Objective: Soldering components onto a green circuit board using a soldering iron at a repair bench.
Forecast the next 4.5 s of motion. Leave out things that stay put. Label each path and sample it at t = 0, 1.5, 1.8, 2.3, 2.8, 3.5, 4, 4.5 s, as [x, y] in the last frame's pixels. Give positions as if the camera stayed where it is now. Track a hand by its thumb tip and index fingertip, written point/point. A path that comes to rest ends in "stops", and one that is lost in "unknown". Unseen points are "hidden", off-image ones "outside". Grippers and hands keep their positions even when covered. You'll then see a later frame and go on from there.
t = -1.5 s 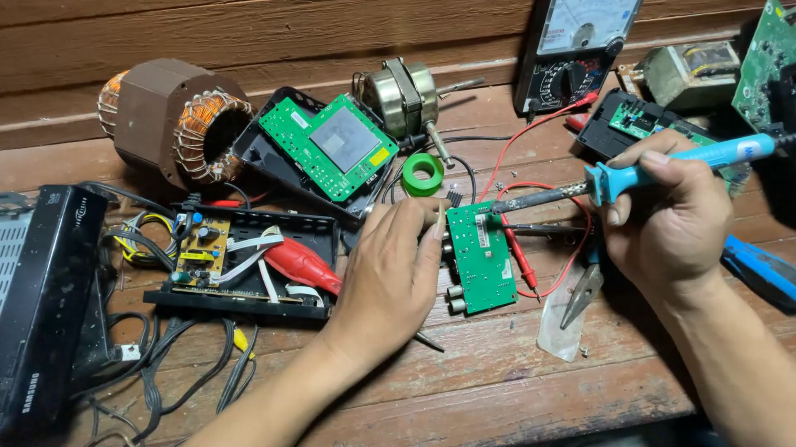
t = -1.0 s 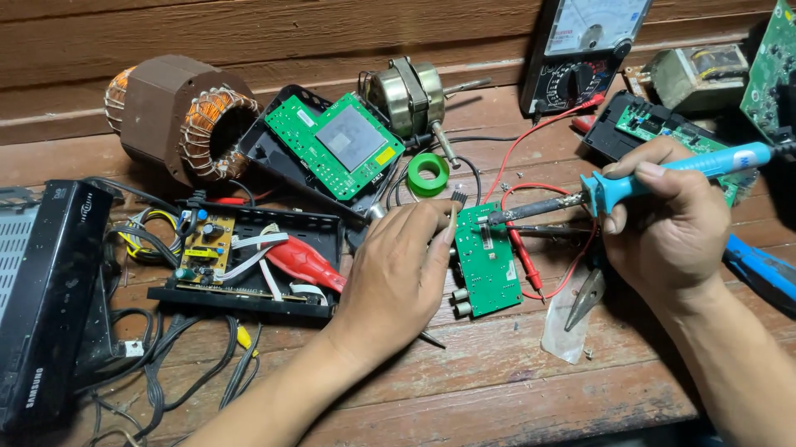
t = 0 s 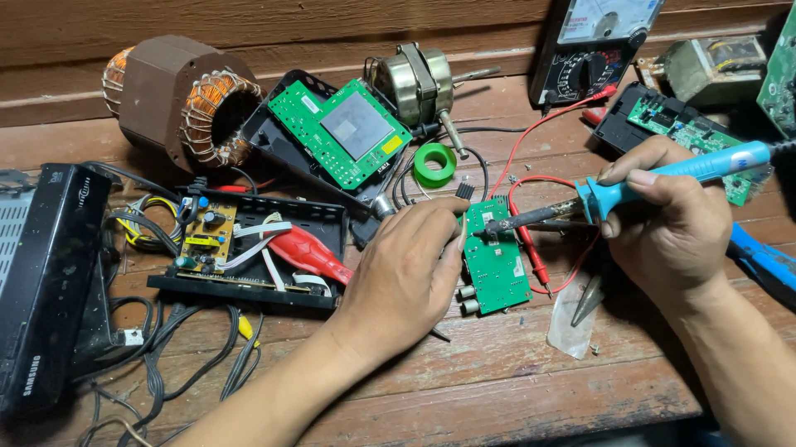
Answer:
thin solder wire: [424, 192] [408, 197] stops
left hand: [456, 242]/[460, 230] [450, 243]/[448, 242] stops
right hand: [642, 184]/[615, 181] [632, 153]/[638, 178] [631, 140]/[648, 185] [624, 142]/[643, 186] stops

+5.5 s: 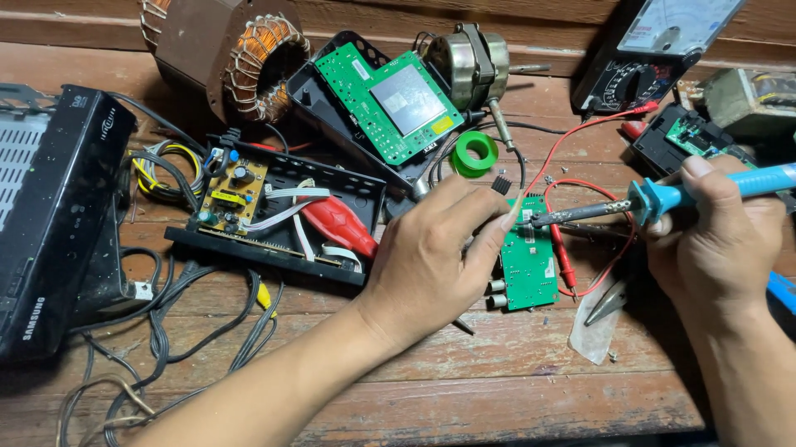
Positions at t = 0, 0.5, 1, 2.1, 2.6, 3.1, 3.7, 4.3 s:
blue soldering iron: [657, 200] [644, 204] [641, 205] [640, 205] [641, 204] [641, 205] [641, 205] [657, 210]
left hand: [506, 217]/[501, 218] [491, 232]/[484, 235] [489, 232]/[485, 234] [489, 233]/[483, 234] [492, 232]/[485, 234] [492, 236]/[480, 240] [501, 225]/[485, 228] [498, 238]/[484, 242]
right hand: [692, 161]/[699, 195] [676, 167]/[683, 204] [674, 168]/[678, 202] [674, 169]/[679, 200] [674, 170]/[679, 203] [674, 169]/[669, 197] [673, 168]/[678, 199] [691, 173]/[691, 203]

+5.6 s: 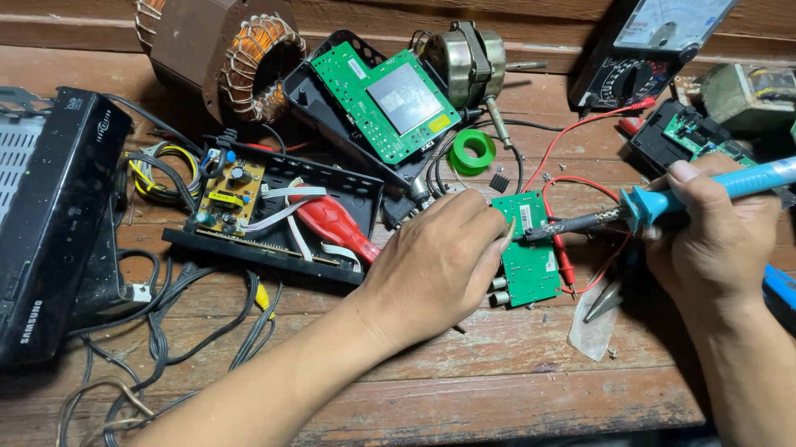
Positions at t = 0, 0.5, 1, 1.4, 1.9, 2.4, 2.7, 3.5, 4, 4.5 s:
blue soldering iron: [648, 206] [648, 206] [653, 205] [640, 209] [639, 210] [638, 209] [639, 209] [639, 209] [705, 178] [586, 183]
thin solder wire: [464, 185] [465, 186] [461, 181] [466, 187] [464, 186] [464, 186] [465, 187] [465, 187] [478, 193] [466, 191]
left hand: [503, 241]/[490, 243] [504, 243]/[489, 245] [491, 237]/[483, 238] [492, 242]/[483, 245] [493, 241]/[483, 247] [496, 244]/[482, 247] [499, 243]/[481, 249] [498, 247]/[483, 250] [492, 219]/[487, 228] [498, 235]/[471, 251]
right hand: [678, 165]/[670, 195] [679, 166]/[673, 198] [689, 167]/[687, 199] [675, 170]/[667, 199] [675, 170]/[666, 195] [673, 170]/[665, 193] [673, 169]/[664, 196] [672, 168]/[667, 196] [790, 167]/[734, 167] [543, 318]/[562, 206]

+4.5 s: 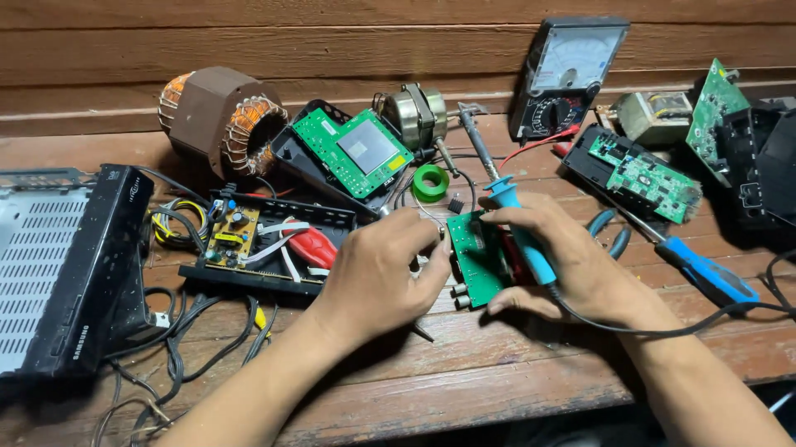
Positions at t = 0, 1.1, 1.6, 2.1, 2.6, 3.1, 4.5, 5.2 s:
blue soldering iron: [506, 199] [574, 162] [572, 163] [572, 165] [585, 156] [593, 154] [601, 156] [596, 161]
small green circuit board with metal connectors: [476, 260] [520, 212] [520, 215] [521, 216] [530, 210] [535, 203] [539, 203] [537, 211]
red-handled screwdriver: [323, 255] [323, 255] [373, 294] [374, 293] [424, 244] [401, 209] [404, 200] [395, 198]
left hand: [442, 245]/[423, 260] [434, 210]/[422, 197] [350, 297]/[391, 252] [371, 290]/[376, 285] [387, 267]/[410, 250] [386, 227]/[409, 198] [395, 193]/[419, 190] [389, 196]/[417, 190]
right hand: [492, 311]/[490, 218] [516, 272]/[557, 176] [514, 272]/[554, 179] [512, 276]/[557, 181] [517, 269]/[567, 176] [524, 262]/[574, 173] [521, 264]/[582, 173] [523, 272]/[581, 179]

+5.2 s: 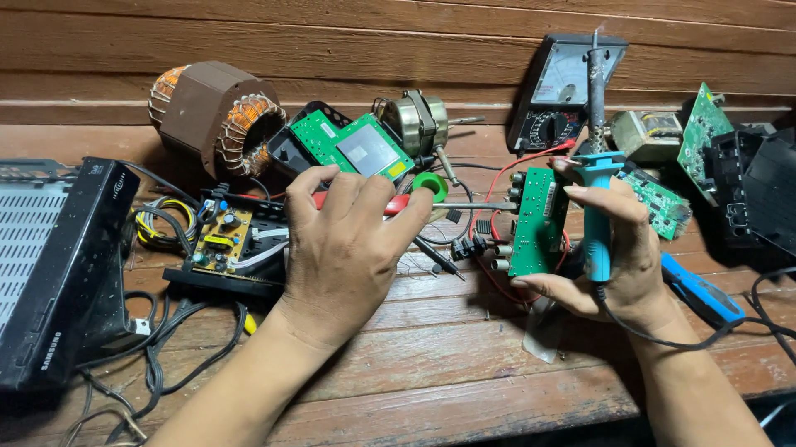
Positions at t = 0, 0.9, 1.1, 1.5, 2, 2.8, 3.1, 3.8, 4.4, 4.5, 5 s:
blue soldering iron: [597, 176] [570, 184] [568, 183] [555, 189] [548, 193] [533, 198] [530, 197] [532, 196] [518, 203] [510, 207] [516, 202]
small green circuit board with metal connectors: [536, 223] [519, 233] [516, 233] [514, 239] [515, 246] [504, 251] [507, 250] [509, 251] [494, 257] [488, 260] [484, 258]
red-handled screwdriver: [396, 205] [404, 213] [402, 217] [403, 222] [407, 231] [356, 203] stops
left hand: [391, 203]/[420, 198] [393, 215]/[428, 204] [393, 213]/[421, 210] [405, 219]/[437, 199] [397, 220]/[400, 239] [400, 238]/[441, 208] [430, 252]/[434, 232] [467, 265]/[459, 267] [483, 285]/[476, 268] [489, 283]/[480, 278] [481, 278]/[477, 277]
right hand: [520, 284]/[583, 193] [508, 293]/[553, 201] [508, 290]/[552, 201] [506, 294]/[538, 204] [512, 301]/[533, 211] [499, 303]/[518, 215] [499, 302]/[514, 214] [500, 304]/[516, 215] [488, 308]/[501, 220] [481, 310]/[495, 224] [488, 329]/[500, 219]

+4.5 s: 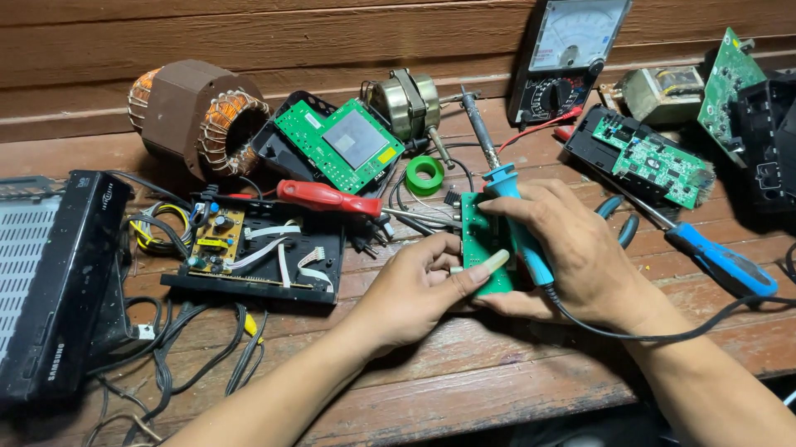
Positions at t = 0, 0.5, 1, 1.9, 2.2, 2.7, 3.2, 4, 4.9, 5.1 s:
blue soldering iron: [504, 187] [509, 182] [621, 175] [622, 178] [621, 209] [607, 215] [599, 221] [598, 218] stops
small green circuit board with metal connectors: [485, 245] [482, 243] [484, 243] [481, 229] stops
left hand: [488, 269]/[480, 263] [482, 263]/[478, 262] [479, 266]/[487, 258] [477, 249]/[461, 264] [478, 256]/[492, 243] [477, 250]/[491, 243] stops
right hand: [480, 298]/[489, 207] [487, 317]/[493, 201] [657, 203]/[637, 174] [683, 159]/[643, 168] [675, 198]/[649, 201] [642, 202]/[614, 201] [637, 209]/[617, 206] [631, 205]/[609, 199] [628, 212]/[612, 202] [627, 211]/[612, 203]

